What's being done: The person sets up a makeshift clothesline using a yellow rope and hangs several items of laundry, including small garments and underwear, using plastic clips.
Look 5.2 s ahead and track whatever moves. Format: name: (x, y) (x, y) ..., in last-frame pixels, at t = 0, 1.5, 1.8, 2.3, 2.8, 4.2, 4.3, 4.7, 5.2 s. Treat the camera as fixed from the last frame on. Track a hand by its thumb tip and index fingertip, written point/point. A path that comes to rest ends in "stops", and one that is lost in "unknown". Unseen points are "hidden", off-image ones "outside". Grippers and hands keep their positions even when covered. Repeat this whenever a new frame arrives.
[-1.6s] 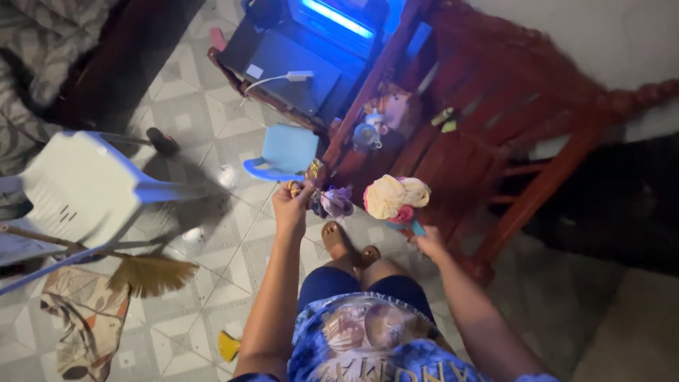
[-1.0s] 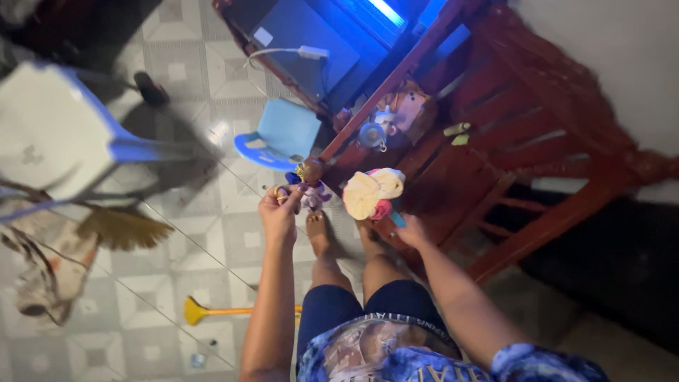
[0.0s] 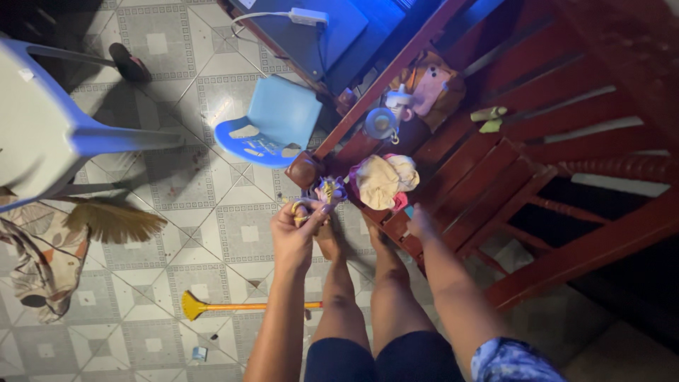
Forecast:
yellow rope: (316, 202) (609, 229) outside outside outside outside outside outside outside
blue-handled dipper of laundry: (384, 189) (384, 174) stops
cream underwear: (382, 180) hidden (390, 162) stops
navy underwear: (321, 188) (455, 300) (595, 284) outside (604, 80) outside outside outside outside
pale lavender underwear: (332, 191) (525, 290) (664, 269) outside (657, 25) outside outside outside hidden
left hand: (324, 211)/(310, 217) (510, 185)/(528, 180) (568, 64)/(573, 61) outside outside outside outside outside outside
right hand: (406, 220)/(413, 205) (639, 268)/(590, 261) outside/(674, 234) outside outside/(664, 13) outside outside outside outside

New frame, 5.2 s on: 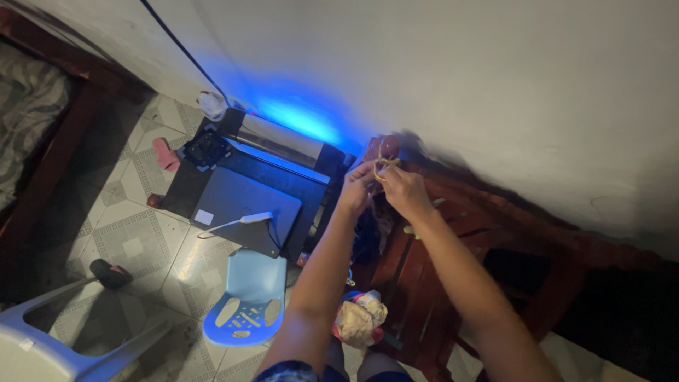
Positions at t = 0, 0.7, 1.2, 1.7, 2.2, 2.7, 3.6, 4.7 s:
yellow rope: (383, 161) (365, 156) (375, 153) (381, 174) (374, 163) (374, 166) (376, 169) (378, 170)
left hand: (377, 171)/(382, 163) (376, 155)/(372, 160) (372, 158)/(371, 157) (390, 166)/(386, 161) (368, 155)/(369, 157) (357, 144)/(355, 153) (372, 172)/(374, 173) (379, 169)/(378, 171)
right hand: (380, 174)/(383, 173) (357, 151)/(362, 147) (375, 126)/(385, 131) (414, 183)/(396, 199) (369, 181)/(372, 169) (389, 167)/(391, 168) (374, 170)/(374, 171) (390, 167)/(391, 164)

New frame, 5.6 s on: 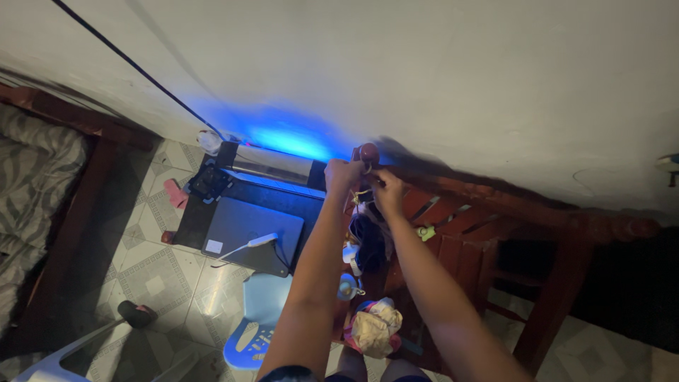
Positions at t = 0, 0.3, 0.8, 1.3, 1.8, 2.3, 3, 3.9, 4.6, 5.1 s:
yellow rope: (366, 173) (366, 173) (367, 171) (368, 175) (370, 182) (409, 243) (469, 297) (523, 318) (497, 280) (511, 275)
navy underwear: (368, 244) (368, 244) (368, 244) (368, 244) (368, 244) (386, 258) (474, 324) outside (464, 317) (513, 352)
pale lavender underwear: hidden hidden (382, 226) (382, 226) (388, 233) (396, 240) outside outside outside outside
left hand: (364, 166)/(353, 173) (353, 169)/(344, 175) (347, 167)/(339, 173) (361, 186)/(357, 182) (359, 166)/(363, 172) (366, 199)/(364, 198) (424, 256)/(421, 250) (525, 329)/(524, 324) (387, 227)/(387, 228) (409, 206)/(412, 202)
right hand: (368, 177)/(369, 171) (379, 172)/(380, 172) (385, 166)/(387, 166) (379, 174)/(378, 174) (388, 175)/(387, 180) (456, 250)/(461, 238) outside outside outside outside

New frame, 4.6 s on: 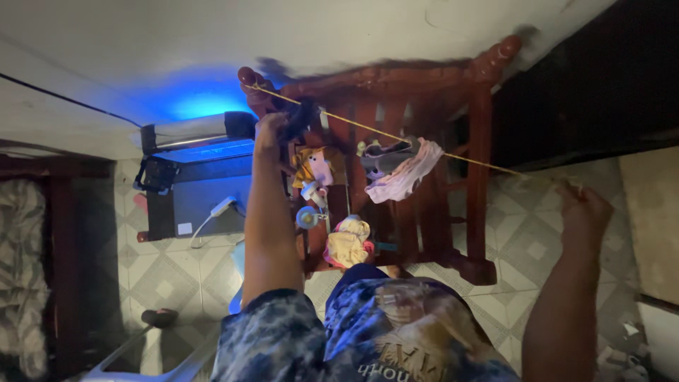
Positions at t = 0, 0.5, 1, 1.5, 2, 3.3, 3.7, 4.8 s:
yellow rope: (387, 135) (395, 126) (407, 123) (411, 124) (454, 146) (444, 138) (412, 119) (448, 134)
navy underwear: (298, 120) (299, 105) (279, 98) stops
gray underwear: (384, 157) (384, 157) (384, 157) (414, 145) (395, 147) (312, 116) stops
peach-pink underwear: (401, 176) (401, 176) (401, 176) (401, 176) (401, 176) (417, 157) (343, 128) (363, 138)
pale lavender underwear: (415, 173) (415, 173) (415, 173) (415, 173) (415, 173) (415, 173) (415, 173) (433, 174)
left hand: (278, 114)/(284, 118) (287, 89)/(292, 87) (251, 64)/(238, 66) (424, 144)/(424, 137) (377, 124)/(380, 120) (401, 138)/(403, 131) (317, 89)/(320, 90) (427, 146)/(431, 136)
right hand: (561, 185)/(569, 205) (564, 184)/(570, 199) (582, 176)/(583, 190) (583, 186)/(584, 196) (572, 188)/(579, 187) (569, 178)/(573, 188) (565, 174)/(567, 170) (568, 168)/(568, 164)

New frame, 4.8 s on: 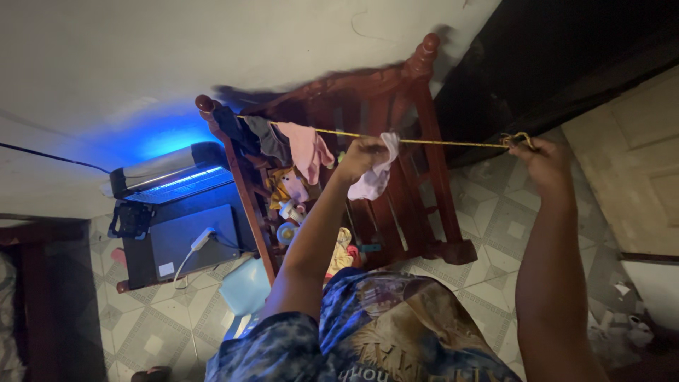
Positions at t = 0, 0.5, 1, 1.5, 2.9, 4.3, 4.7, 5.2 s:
yellow rope: (403, 141) (377, 134) (382, 146) (366, 144) (380, 137) (408, 148) (395, 175) (379, 221)
pale lavender underwear: (376, 170) (429, 147) (468, 168) (454, 157) (319, 153) (308, 219) stops
left hand: (388, 155)/(390, 147) (441, 147)/(440, 126) (490, 160)/(486, 107) (438, 143)/(442, 125) (309, 148)/(291, 111) (313, 362)/(299, 363) (322, 371)/(315, 363) (354, 317)/(339, 306)
right hand: (512, 147)/(513, 145) (509, 146)/(510, 139) (499, 147)/(499, 145) (507, 139)/(507, 141) (493, 139)/(497, 139) (506, 150)/(513, 151) (503, 195)/(504, 190) (466, 266)/(470, 265)

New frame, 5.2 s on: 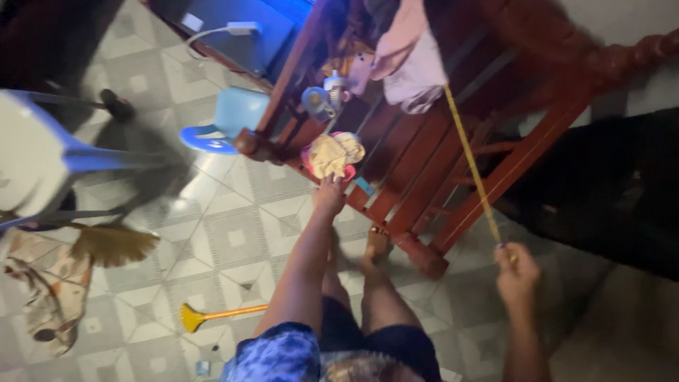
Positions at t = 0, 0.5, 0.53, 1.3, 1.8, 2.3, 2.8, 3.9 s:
yellow rope: (465, 143) (443, 146) (443, 145) (439, 144) (443, 163) (441, 165) (505, 226) (591, 223)
cream underwear: (334, 154) (334, 142) (333, 142) (328, 136) (347, 189) (424, 284) (437, 301) (467, 324)
left hand: (343, 198)/(340, 178) (349, 164)/(345, 153) (347, 163)/(344, 152) (343, 147)/(337, 145) (348, 179)/(346, 153) (435, 284)/(447, 245) (403, 236)/(396, 206) (327, 303)/(314, 267)
right hand: (499, 250)/(502, 251) (468, 242)/(467, 246) (467, 241)/(466, 245) (459, 230)/(461, 233) (455, 254)/(455, 260) (430, 280)/(439, 274) (505, 304)/(499, 301) (660, 303)/(652, 319)

